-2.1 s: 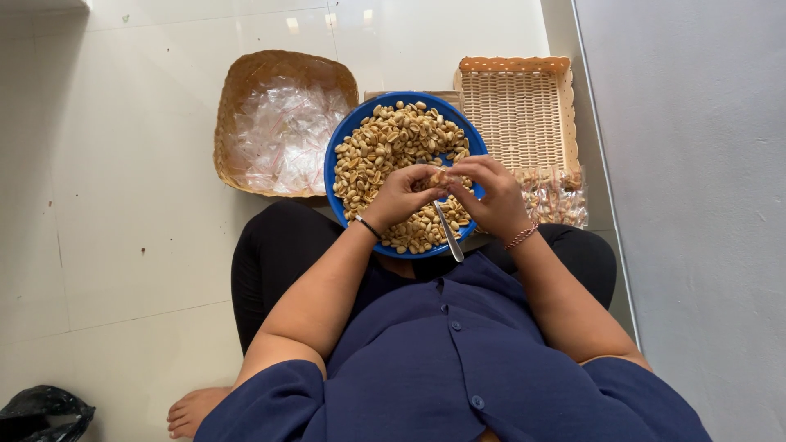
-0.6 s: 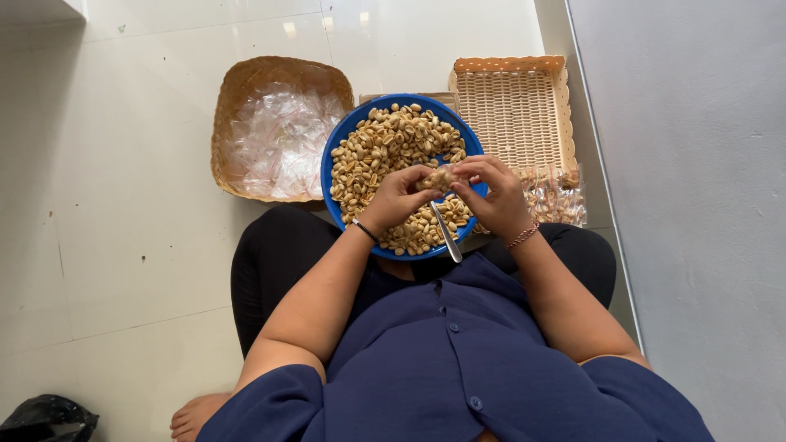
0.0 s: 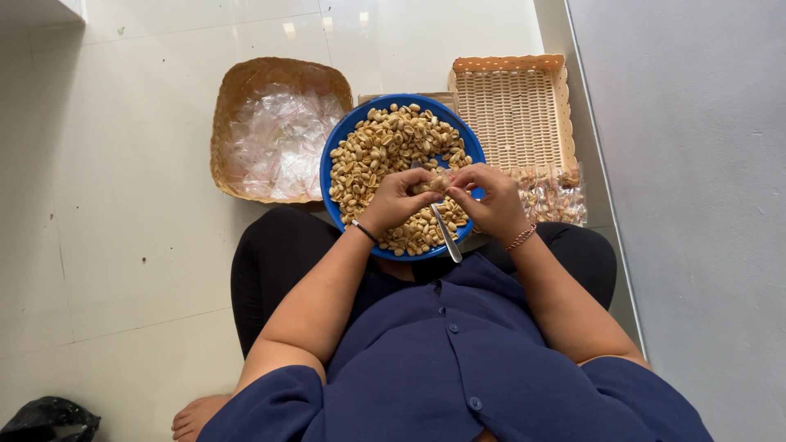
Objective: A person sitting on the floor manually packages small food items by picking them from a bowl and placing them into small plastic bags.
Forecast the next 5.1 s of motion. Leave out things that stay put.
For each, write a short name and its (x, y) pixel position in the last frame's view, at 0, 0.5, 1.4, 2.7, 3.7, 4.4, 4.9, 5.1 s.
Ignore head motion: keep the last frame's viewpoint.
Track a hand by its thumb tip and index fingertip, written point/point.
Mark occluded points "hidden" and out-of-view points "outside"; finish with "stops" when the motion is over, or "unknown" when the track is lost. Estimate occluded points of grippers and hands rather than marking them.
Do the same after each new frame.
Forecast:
small clear plastic bag: (436, 184) (437, 187) (436, 188) (447, 188) (444, 190) (530, 158) (611, 154) (601, 156)
left hand: (442, 199)/(438, 188) (442, 199)/(441, 188) (440, 203)/(441, 186) (443, 210)/(442, 177) (442, 202)/(444, 184) (436, 197)/(434, 174) (404, 166)/(404, 151) (398, 160)/(399, 147)
right hand: (449, 189)/(454, 189) (448, 191)/(454, 192) (449, 190)/(450, 189) (452, 190)/(454, 186) (454, 191)/(458, 192) (548, 150)/(553, 154) (630, 161)/(630, 159) (619, 160)/(620, 159)

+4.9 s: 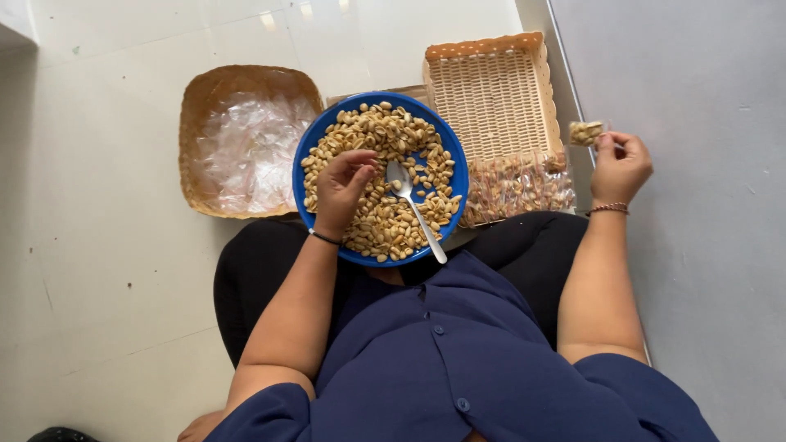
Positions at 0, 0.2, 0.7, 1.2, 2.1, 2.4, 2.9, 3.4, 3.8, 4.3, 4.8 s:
small clear plastic bag: (587, 133) (578, 135) (488, 139) (481, 151) hidden hidden hidden hidden hidden hidden hidden
small clear plastic bag: hidden hidden hidden hidden hidden hidden hidden (236, 168) (334, 152) (421, 162) (424, 173)
left hand: (373, 170)/(372, 154) (366, 164)/(366, 150) (370, 165)/(371, 151) (372, 164)/(374, 154) (351, 154)/(352, 145) (280, 153)/(275, 148) (245, 177)/(214, 164) (231, 173)/(228, 173) (322, 160)/(324, 163) (407, 176)/(382, 155) (422, 185)/(425, 182)
right hand: (607, 138)/(607, 136) (597, 138)/(598, 136) (501, 142)/(503, 138) (488, 153)/(492, 155) (471, 179)/(474, 175) (469, 177)/(471, 174) (467, 170)/(470, 169) (475, 161)/(475, 159) (418, 172)/(403, 169) (435, 168)/(433, 168) (422, 192)/(426, 194)

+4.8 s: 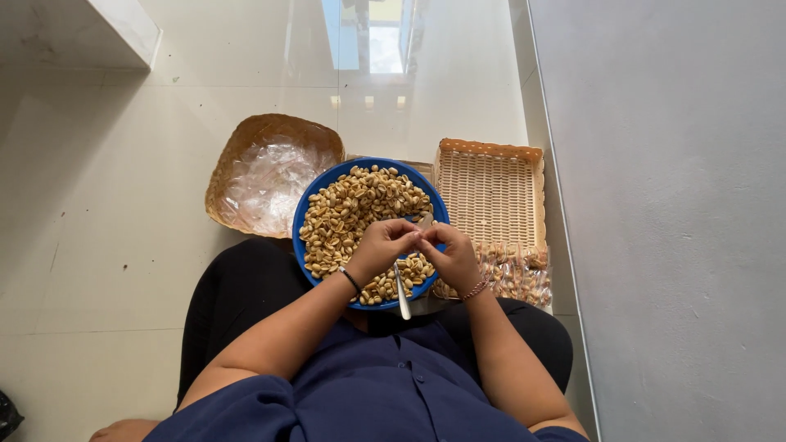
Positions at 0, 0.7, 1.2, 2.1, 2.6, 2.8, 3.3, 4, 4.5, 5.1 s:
small clear plastic bag: (422, 226) (412, 229) (409, 239) (406, 246) (348, 210) (335, 198) (334, 205) (347, 216) (365, 223) (381, 231)
metal spoon: (398, 277) (398, 277) (398, 277) (398, 277) (398, 277) (398, 277) (425, 239) (449, 238) (443, 228) (416, 238)
left hand: (418, 236)/(421, 234) (409, 234)/(409, 226) (410, 255)/(415, 230) (410, 258)/(410, 245) (374, 211)/(356, 210) (363, 204)/(348, 198) (359, 208)/(348, 205) (362, 216)/(355, 212) (374, 227)/(369, 217) (380, 229)/(381, 205)
right hand: (416, 242)/(419, 244) (414, 246)/(413, 232) (414, 243)/(415, 244) (406, 251)/(403, 250) (423, 304)/(415, 278) (409, 332)/(397, 294) (443, 252)/(448, 245) (485, 230)/(469, 231) (463, 216)/(452, 218) (413, 235)/(406, 233)

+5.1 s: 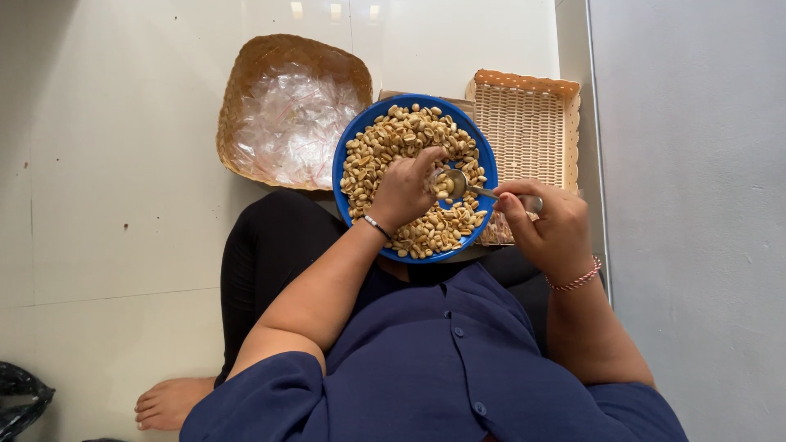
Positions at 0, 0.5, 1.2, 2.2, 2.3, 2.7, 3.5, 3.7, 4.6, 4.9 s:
small clear plastic bag: (438, 184) (433, 186) (428, 186) (432, 181) (438, 189) (445, 207) (441, 200) (432, 193) (428, 188) (429, 187)
metal spoon: (486, 193) (502, 195) (461, 203) (466, 213) (458, 222) (473, 214) (476, 214) (526, 202) (520, 204) (511, 208)
left hand: (435, 182)/(441, 156) (440, 195)/(441, 177) (449, 196)/(440, 183) (432, 182)/(445, 158) (433, 194)/(454, 169) (462, 237)/(472, 179) (455, 212)/(448, 204) (451, 207)/(442, 200) (448, 198)/(434, 194) (448, 197)/(435, 194)
right hand: (506, 193)/(495, 190) (528, 196)/(514, 194) (495, 224)/(483, 219) (471, 211)/(465, 205) (452, 217)/(439, 203) (462, 209)/(454, 205) (471, 208)/(455, 197) (522, 186)/(507, 168) (548, 186)/(530, 200) (539, 187)/(521, 199)

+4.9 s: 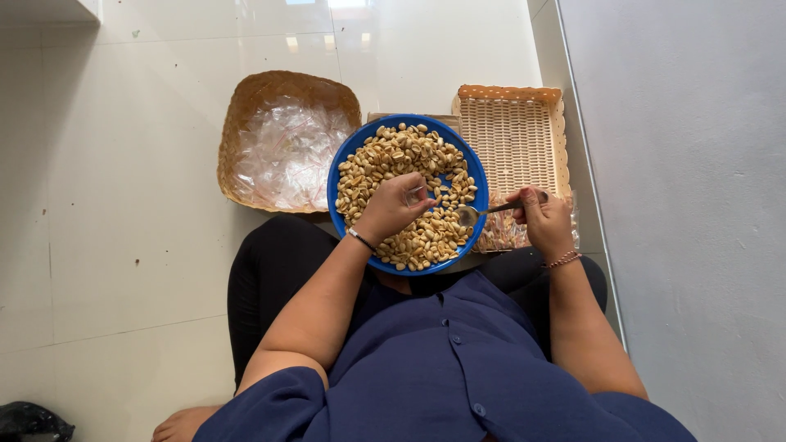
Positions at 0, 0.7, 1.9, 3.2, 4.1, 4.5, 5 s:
metal spoon: (500, 209) (472, 213) (520, 185) (517, 184) (510, 193) (496, 195) (466, 207)
left hand: (436, 203)/(423, 201) (435, 203)/(422, 200) (432, 193)/(418, 190) (432, 201)/(421, 185) (429, 206)/(421, 196) (436, 213)/(427, 198) (429, 211)/(430, 197)
right hand: (525, 186)/(510, 199) (489, 197)/(474, 206) (577, 169)/(546, 177) (538, 172)/(530, 183) (546, 177)/(529, 185) (526, 176)/(512, 186) (476, 204)/(477, 205)

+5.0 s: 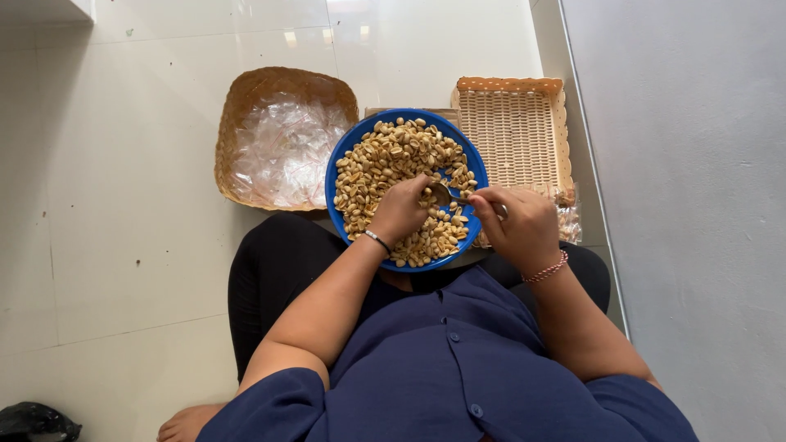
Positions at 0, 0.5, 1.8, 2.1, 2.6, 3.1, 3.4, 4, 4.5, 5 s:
small clear plastic bag: (427, 196) (418, 183) (444, 203) (445, 206) (440, 201) (437, 191) (435, 193) (437, 188) (502, 153) (564, 170)
metal spoon: (464, 200) (508, 203) hidden hidden hidden hidden hidden hidden hidden hidden
left hand: (428, 206)/(428, 192) (443, 197)/(435, 176) (448, 221)/(448, 194) (445, 219)/(442, 206) (443, 216)/(444, 199) (438, 202)/(433, 181) (437, 203)/(435, 182) (434, 205)/(433, 172) (428, 201)/(424, 171) (398, 179)/(395, 160)
right hand: (475, 197)/(475, 198) (531, 194)/(496, 188) (461, 207)/(461, 203) (462, 212)/(463, 207) (451, 210)/(447, 206) (450, 200)/(450, 192) (448, 201)/(442, 193) (451, 198)/(459, 198) (521, 155)/(525, 158) (570, 177)/(572, 179)

